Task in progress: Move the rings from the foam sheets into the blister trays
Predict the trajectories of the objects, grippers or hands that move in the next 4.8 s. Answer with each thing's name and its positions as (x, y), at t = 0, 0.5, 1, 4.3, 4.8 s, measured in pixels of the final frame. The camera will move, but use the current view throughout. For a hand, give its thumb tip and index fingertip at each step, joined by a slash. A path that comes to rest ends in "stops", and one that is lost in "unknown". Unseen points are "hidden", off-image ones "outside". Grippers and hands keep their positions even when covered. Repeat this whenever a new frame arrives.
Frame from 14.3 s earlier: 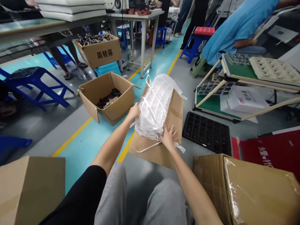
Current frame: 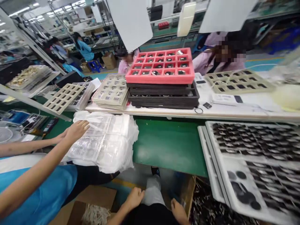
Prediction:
clear plastic blister tray: (112, 89) (110, 89) (100, 57) (163, 151) (163, 151)
left hand: (130, 165)/(133, 172) (120, 100)/(117, 98) (94, 73)/(95, 79) unknown

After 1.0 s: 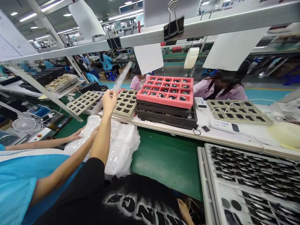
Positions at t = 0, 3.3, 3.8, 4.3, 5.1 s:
clear plastic blister tray: (121, 79) (161, 164) stops

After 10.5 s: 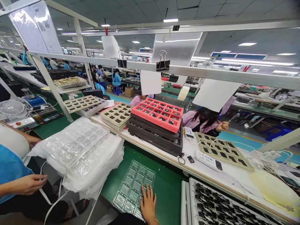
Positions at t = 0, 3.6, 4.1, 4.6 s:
white tie strap: (95, 205) (95, 205) (115, 172) (122, 154)

